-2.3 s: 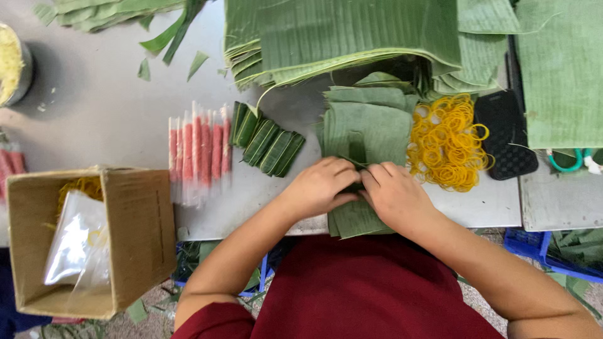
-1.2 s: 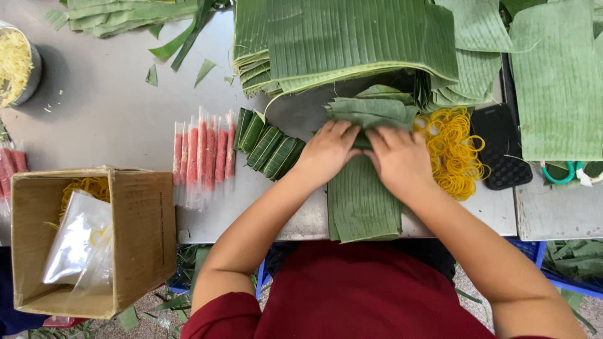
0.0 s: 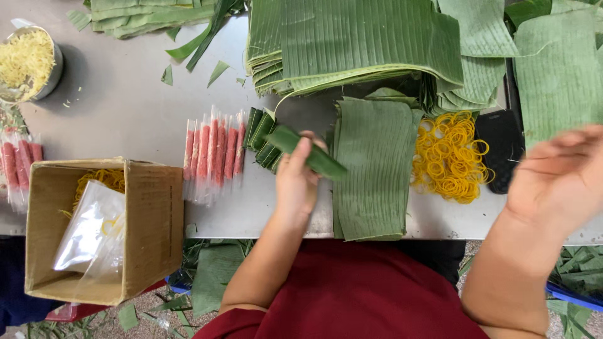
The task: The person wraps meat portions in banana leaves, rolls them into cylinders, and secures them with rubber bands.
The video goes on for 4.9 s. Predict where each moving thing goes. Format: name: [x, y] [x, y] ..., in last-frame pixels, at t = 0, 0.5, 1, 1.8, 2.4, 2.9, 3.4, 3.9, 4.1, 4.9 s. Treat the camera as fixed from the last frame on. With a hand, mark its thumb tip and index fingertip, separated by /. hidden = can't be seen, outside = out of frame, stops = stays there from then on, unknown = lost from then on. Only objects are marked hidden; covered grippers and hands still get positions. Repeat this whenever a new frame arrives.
banana leaf roll: [307, 153] [357, 200] [369, 210] [377, 230] [394, 232] [396, 216] [393, 207] [347, 204] [353, 185] [357, 185]
yellow rubber band: hidden hidden hidden hidden hidden hidden hidden [399, 178] [371, 176] [379, 183]
left hand: [305, 141]/[311, 134] [364, 207]/[370, 174] [371, 252]/[363, 178] [372, 227]/[399, 224] [385, 256]/[395, 194] [396, 245]/[392, 185] [394, 240]/[388, 170] [335, 235]/[357, 169] [343, 217]/[356, 154] [348, 195]/[365, 161]
right hand: [594, 109]/[560, 120] [361, 237]/[355, 198] [373, 244]/[370, 200] [371, 236]/[368, 218] [401, 205]/[393, 200] [441, 154]/[444, 151] [442, 166]/[442, 162] [415, 164]/[409, 170] [378, 185]/[381, 179] [370, 220]/[372, 213]

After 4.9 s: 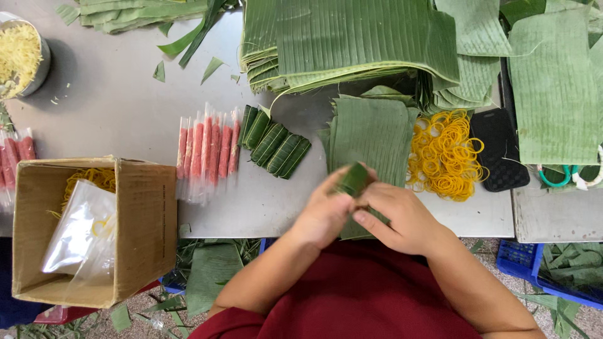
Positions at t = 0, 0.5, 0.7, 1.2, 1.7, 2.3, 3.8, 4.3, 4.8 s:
banana leaf roll: [352, 183] [353, 207] [355, 187] [329, 229] [257, 141] hidden hidden hidden hidden
large banana leaf wrapper: [366, 38] [366, 38] [366, 38] [366, 38] [359, 41] [327, 106] [389, 117] [360, 117] [339, 136]
yellow rubber band: [374, 181] [379, 186] [356, 190] [329, 229] hidden hidden hidden hidden hidden
left hand: [344, 193]/[361, 159] [372, 227]/[338, 179] [369, 216]/[341, 155] [317, 273]/[339, 194] [250, 160]/[251, 129] [269, 131]/[279, 123] [335, 157]/[325, 129] [274, 143]/[290, 139] [324, 151]/[322, 132]
right hand: [365, 219]/[367, 212] [370, 203]/[365, 164] [369, 219]/[352, 195] [365, 197]/[341, 193] [372, 73]/[366, 90] [374, 158]/[363, 140] [447, 180]/[452, 160] [387, 159]/[368, 161] [353, 195]/[345, 185]

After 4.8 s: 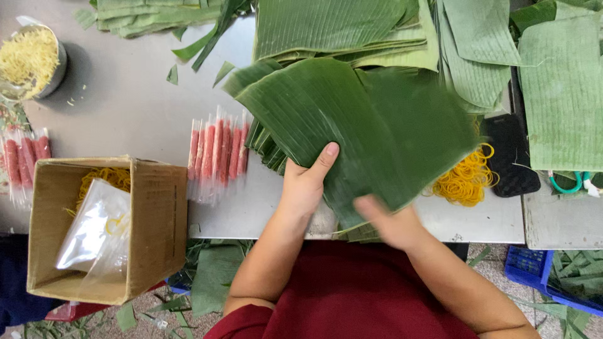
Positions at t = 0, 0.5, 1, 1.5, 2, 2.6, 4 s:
large banana leaf wrapper: [349, 132] [179, 121] [367, 173] [368, 168] stops
small folded banana leaf piece: hidden hidden hidden [345, 141] [332, 157] [270, 164] [146, 241]
left hand: [332, 150]/[330, 133] [172, 122]/[194, 109] [362, 169]/[342, 146] [327, 162]/[328, 146] [324, 170]/[337, 150] [245, 144]/[262, 134] [187, 255]/[199, 239]
right hand: [361, 193]/[352, 184] [449, 198]/[432, 185] [521, 223]/[498, 195] [374, 182]/[371, 163] [376, 211]/[351, 195] [506, 165]/[492, 165] [251, 240]/[255, 232]

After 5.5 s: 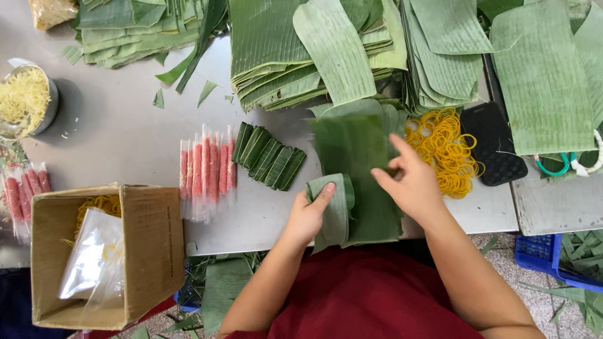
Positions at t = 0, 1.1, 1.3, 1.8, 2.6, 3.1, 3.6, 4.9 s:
small folded banana leaf piece: [332, 207] [357, 204] [356, 237] [375, 144] [359, 166] [356, 170] [356, 170] [365, 160]
plastic-wrapped pink meat stick: hidden hidden hidden hidden [201, 165] [342, 187] [353, 195] hidden
left hand: [330, 184]/[340, 184] [361, 206]/[360, 192] [364, 234]/[366, 224] [341, 210]/[325, 176] [215, 158]/[207, 159] [323, 184]/[336, 180] [334, 187]/[326, 194] [356, 189]/[356, 185]
right hand: [378, 173]/[397, 134] [376, 210]/[383, 190] [356, 224]/[380, 218] [379, 186]/[371, 170] [347, 209]/[342, 189] [374, 195]/[368, 193] [373, 196]/[388, 206] [372, 180]/[368, 166]

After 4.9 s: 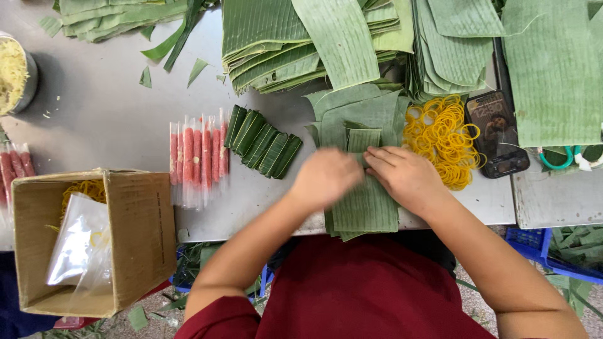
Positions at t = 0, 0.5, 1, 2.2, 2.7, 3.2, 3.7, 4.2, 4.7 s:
large banana leaf wrapper: [363, 160] [361, 162] [360, 167] [355, 136] [350, 109] [351, 178] [378, 189] [372, 212] [368, 207]
small folded banana leaf piece: [364, 151] [358, 177] [356, 171] hidden hidden hidden hidden hidden hidden
left hand: [354, 181]/[354, 177] [357, 202]/[354, 194] [361, 201]/[358, 184] [349, 152]/[349, 131] [343, 127]/[342, 100] [353, 185]/[361, 159] [370, 230]/[366, 147] [363, 225]/[383, 171] [367, 207]/[378, 169]
right hand: [371, 171]/[367, 157] [371, 213]/[365, 189] [367, 198]/[366, 179] [366, 147]/[361, 129] [357, 126]/[355, 100] [369, 199]/[363, 152] [384, 218]/[377, 163] [366, 224]/[357, 203] [367, 225]/[361, 201]

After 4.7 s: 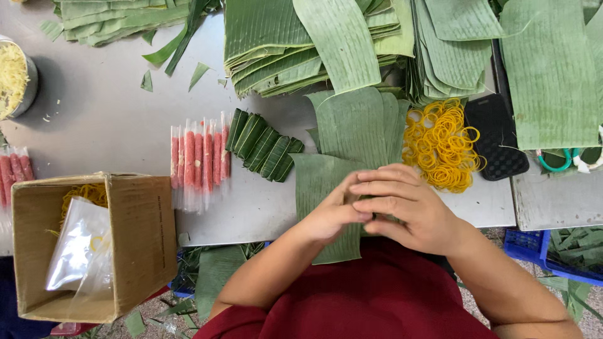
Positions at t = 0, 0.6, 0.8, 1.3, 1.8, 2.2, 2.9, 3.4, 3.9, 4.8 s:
large banana leaf wrapper: [372, 212] [390, 220] [381, 219] [369, 207] [369, 179] [352, 168] [361, 211] [360, 194] [285, 185] hidden
pale banana leaf strip: [339, 41] [339, 41] [339, 41] [339, 41] [339, 41] [339, 41] [339, 41] [339, 41] [339, 41] [225, 146]
yellow rubber band: hidden hidden hidden hidden [388, 176] [356, 178] [381, 179] [374, 199] hidden hidden
left hand: [369, 213]/[380, 175] [380, 247]/[384, 185] [374, 242]/[373, 192] [373, 232]/[370, 176] [363, 214]/[373, 150] [364, 198]/[331, 139] [375, 220]/[346, 205] [378, 232]/[350, 158] [295, 219]/[279, 154] [216, 151]/[229, 117]
right hand: [370, 230]/[364, 206] [396, 193]/[390, 187] [398, 188]/[379, 185] [454, 146]/[458, 144] [394, 178]/[394, 176] [383, 220]/[383, 216] [390, 187]/[370, 161] [372, 209]/[356, 173] [357, 122]/[342, 127] [297, 43]/[305, 34]

